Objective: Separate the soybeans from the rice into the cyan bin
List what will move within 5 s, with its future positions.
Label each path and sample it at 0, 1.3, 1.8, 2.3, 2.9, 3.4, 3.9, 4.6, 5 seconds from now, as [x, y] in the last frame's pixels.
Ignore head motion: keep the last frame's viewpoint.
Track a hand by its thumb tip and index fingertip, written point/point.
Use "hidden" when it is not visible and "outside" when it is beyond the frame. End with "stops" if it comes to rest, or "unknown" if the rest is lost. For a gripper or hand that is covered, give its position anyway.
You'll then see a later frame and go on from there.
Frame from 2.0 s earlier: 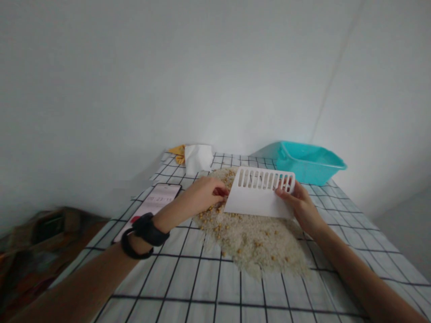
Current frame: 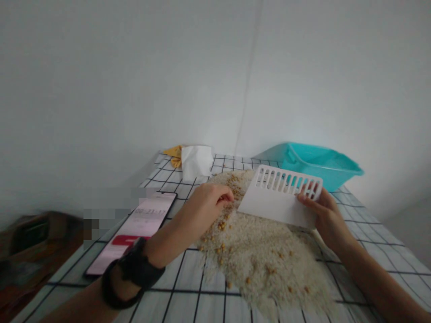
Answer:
white slotted plastic scraper: [281, 196] [266, 237] [296, 248] [265, 208] [306, 274] [282, 191] [286, 186] [289, 186] [290, 187]
pile of mixed rice and soybeans: [259, 244] [226, 224] [253, 235] [237, 247] [248, 232] stops
right hand: [297, 194]/[301, 190] [286, 223]/[282, 210] [312, 224]/[300, 210] [288, 206]/[284, 195] [322, 246]/[306, 231] [302, 196]/[297, 186] [305, 190]/[303, 183] stops

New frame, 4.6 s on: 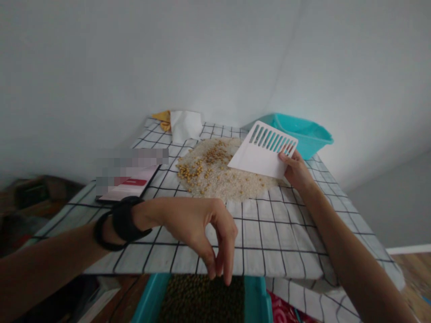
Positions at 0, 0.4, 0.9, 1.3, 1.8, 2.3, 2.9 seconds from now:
white slotted plastic scraper: [265, 151] [266, 152] [270, 148] [276, 148] [278, 146] [267, 150] [260, 153]
left hand: [225, 294]/[222, 296] [223, 308]/[214, 311] outside/[206, 308] unknown
right hand: [278, 154]/[279, 149] [279, 154]/[278, 148] [283, 151]/[283, 146] [287, 149]/[286, 143] [289, 148]/[287, 142] [278, 151]/[281, 149] [270, 153]/[272, 151]

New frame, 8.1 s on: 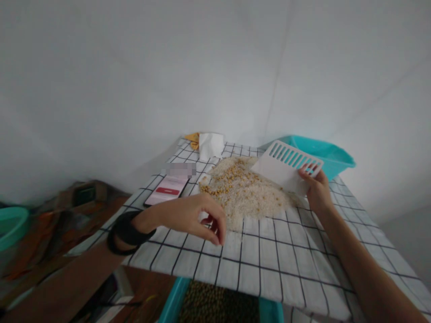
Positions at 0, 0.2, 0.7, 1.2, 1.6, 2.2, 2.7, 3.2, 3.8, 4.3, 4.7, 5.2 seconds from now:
left hand: [220, 246]/[220, 249] [220, 251]/[242, 238] [224, 222]/[224, 220] [243, 254]/[240, 263] [240, 183]/[239, 184] [232, 171]/[230, 172] [213, 198]/[222, 195] [218, 199]/[223, 198] [227, 194]/[225, 194] [229, 189]/[227, 187] [229, 195]/[229, 194] [234, 206]/[231, 209]

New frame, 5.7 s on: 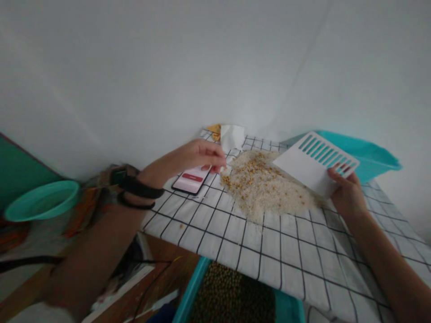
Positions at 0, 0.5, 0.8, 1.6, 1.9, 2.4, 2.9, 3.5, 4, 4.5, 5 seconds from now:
white slotted plastic scraper: [315, 163] [318, 163] [324, 161] [303, 165] [260, 217] [274, 194] [284, 188] [295, 181] [299, 173] [295, 177] [302, 174]
pile of mixed rice and soybeans: [265, 185] [265, 185] [265, 185] [265, 185] [265, 185] [249, 166] [250, 168] [252, 177] [259, 171] stops
left hand: [223, 166]/[220, 171] [189, 230]/[188, 234] [204, 241]/[208, 250] [197, 130]/[198, 131] [219, 107]/[221, 106] [224, 135]/[230, 135] [236, 149]/[241, 151] [247, 155]/[247, 159] [243, 154]/[246, 156] [249, 173]/[250, 178] [258, 201]/[261, 201]
right hand: [328, 170]/[335, 168] [329, 169]/[335, 168] [335, 168]/[343, 165] [319, 172]/[321, 166] [278, 215]/[278, 207] [283, 200]/[285, 197] [292, 190]/[293, 183] [305, 183]/[309, 178] [316, 167]/[318, 168] [315, 170]/[318, 171] [320, 168]/[323, 170]

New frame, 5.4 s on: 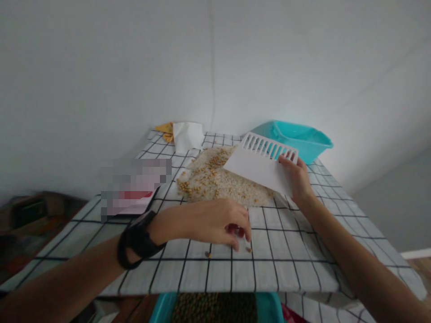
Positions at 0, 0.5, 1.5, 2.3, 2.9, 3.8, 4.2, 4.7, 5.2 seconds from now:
white slotted plastic scraper: [264, 162] [250, 198] [263, 212] [263, 186] [266, 176] [266, 180] [266, 174] [274, 167] [272, 168]
left hand: [238, 253]/[244, 251] [206, 133]/[198, 165] [184, 178]/[187, 176] [184, 189]/[189, 191] [187, 179]/[188, 185] [182, 182]/[191, 183] [148, 236]/[152, 204] [125, 223]/[118, 231] [192, 257]/[180, 275]
right hand: [277, 158]/[281, 158] [263, 179]/[266, 186] [267, 174]/[274, 185] [276, 162]/[277, 170] [282, 159]/[285, 168] [278, 160]/[278, 168] [285, 159]/[288, 168] [293, 156]/[293, 164] [291, 157]/[291, 165]

